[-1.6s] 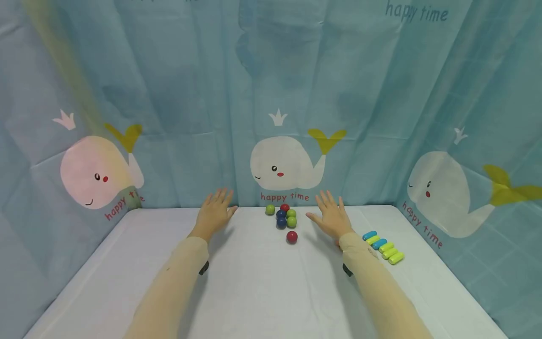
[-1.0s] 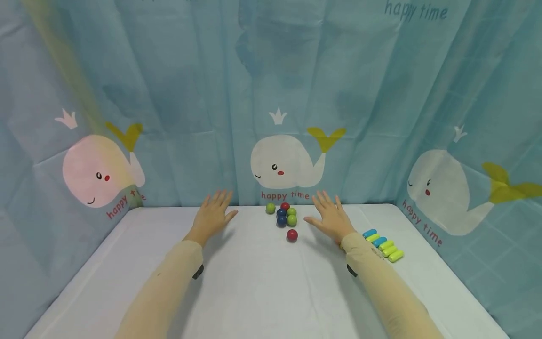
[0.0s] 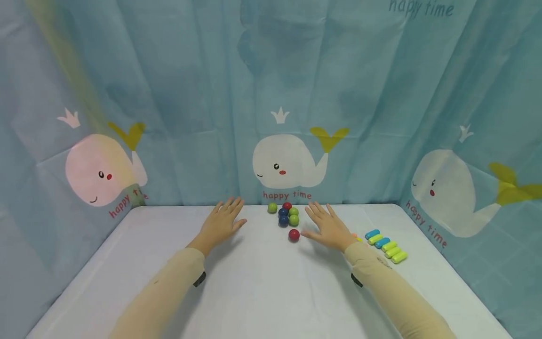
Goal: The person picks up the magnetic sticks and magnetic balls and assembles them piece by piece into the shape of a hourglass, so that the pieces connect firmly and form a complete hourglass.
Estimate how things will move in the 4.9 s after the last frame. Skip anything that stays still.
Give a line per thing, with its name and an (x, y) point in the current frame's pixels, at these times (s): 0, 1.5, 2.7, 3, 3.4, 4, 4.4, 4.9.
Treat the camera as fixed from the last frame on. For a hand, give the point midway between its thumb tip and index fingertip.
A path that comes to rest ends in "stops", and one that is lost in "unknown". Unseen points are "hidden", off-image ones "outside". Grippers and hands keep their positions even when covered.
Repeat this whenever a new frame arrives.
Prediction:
right hand: (299, 222) (313, 230) (359, 217) (366, 215) (374, 215) (376, 219) (376, 224) (375, 228)

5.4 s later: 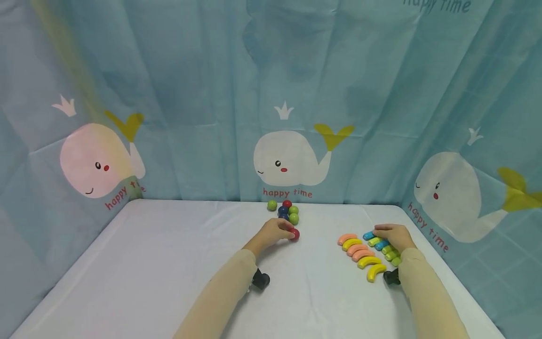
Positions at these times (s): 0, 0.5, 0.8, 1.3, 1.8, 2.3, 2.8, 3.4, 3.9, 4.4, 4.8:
red magnetic ball: (295, 234) (295, 235) (295, 235) (290, 235) (270, 239) (269, 240) stops
blue straight magnetic stick: (370, 234) (369, 234) (368, 233) (365, 232) (362, 224) (369, 229) (368, 230) (366, 230) hidden hidden hidden
pink curved magnetic stick: (346, 237) (346, 237) (346, 237) (346, 237) (346, 237) (346, 237) (346, 237) (346, 237) (346, 237) (343, 236) (333, 230)
left hand: (290, 234) (290, 235) (290, 235) (284, 236) (264, 239) (263, 239) (263, 239) (263, 239) (263, 239) stops
right hand: (372, 232) (370, 232) (368, 232) (368, 233) (364, 226) (371, 230) (370, 232) (359, 227) (351, 234) (345, 237) (336, 230)

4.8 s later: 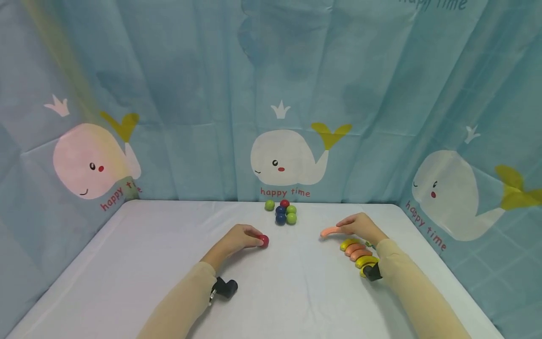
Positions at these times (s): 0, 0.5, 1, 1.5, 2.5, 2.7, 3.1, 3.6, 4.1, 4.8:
red magnetic ball: (263, 241) (251, 249) (246, 251) (247, 255) stops
pink curved magnetic stick: (330, 230) (297, 233) (280, 238) (269, 241) (266, 244) stops
left hand: (257, 242) (245, 251) (240, 252) (244, 254) stops
right hand: (334, 230) (301, 233) (283, 239) (274, 242) (271, 246) (271, 247) (273, 243) (296, 220) (292, 218) (289, 218)

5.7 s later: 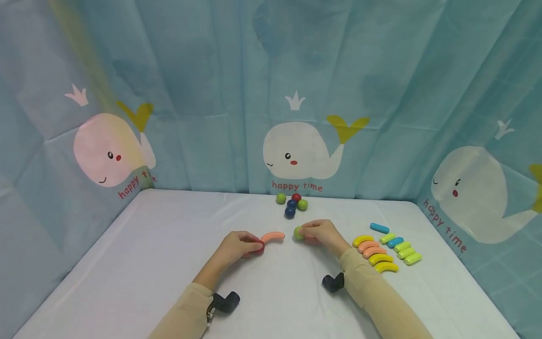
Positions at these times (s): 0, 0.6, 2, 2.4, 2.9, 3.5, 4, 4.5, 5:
green magnetic ball: (299, 233) (292, 239) (285, 238) stops
yellow curved magnetic stick: (362, 239) (362, 239) (362, 239) (362, 239) (362, 239) (359, 237) (353, 235) (326, 237) (309, 240)
right hand: (295, 232) (285, 237) (288, 232) (324, 222) (353, 227) (358, 235) (350, 237) (323, 238) (305, 243)

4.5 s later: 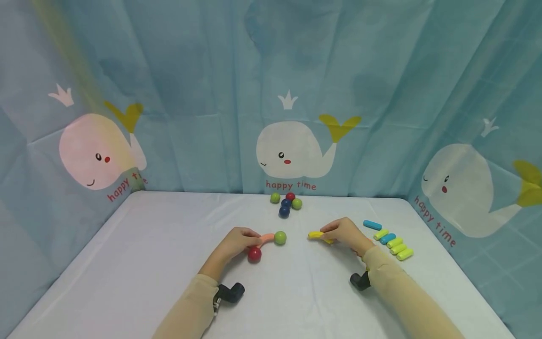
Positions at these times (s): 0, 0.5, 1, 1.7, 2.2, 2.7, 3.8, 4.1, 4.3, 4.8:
red magnetic ball: (254, 254) (254, 254) (255, 254) (255, 261) (250, 271) (246, 274) (250, 279) stops
pink curved magnetic stick: (266, 238) (266, 238) (266, 238) (264, 242) (252, 253) (246, 257) stops
green magnetic ball: (280, 238) (280, 238) (280, 237) (279, 241) (268, 244) (262, 245) stops
yellow curved magnetic stick: (321, 235) (304, 239) (299, 239) (296, 239) (285, 239) (280, 239) (275, 237) stops
right hand: (317, 237) (300, 242) (295, 242) (292, 243) (280, 240) (275, 241) (271, 236) (280, 218) (284, 212) (284, 208)

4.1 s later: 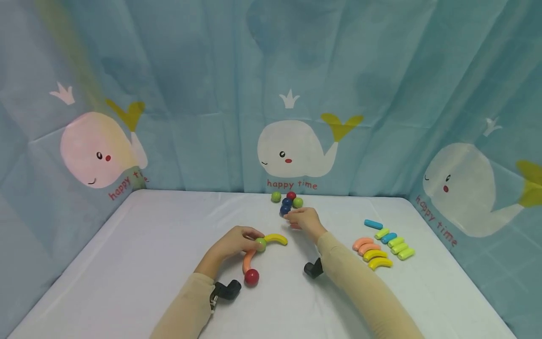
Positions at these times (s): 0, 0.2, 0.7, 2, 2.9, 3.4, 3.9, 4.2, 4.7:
red magnetic ball: (252, 277) (252, 277) (252, 277) (255, 273) (272, 281) stops
pink curved magnetic stick: (247, 260) (247, 260) (248, 259) (249, 257) (257, 268) stops
dark blue magnetic ball: (285, 210) (285, 210) (285, 211) (295, 232) (288, 236) stops
left hand: (258, 245) (259, 245) (260, 242) (262, 235) (260, 239) (266, 236) stops
right hand: (281, 217) (285, 211) (285, 207) (290, 232) (284, 235) (303, 224) (349, 222) (358, 228) (362, 234)

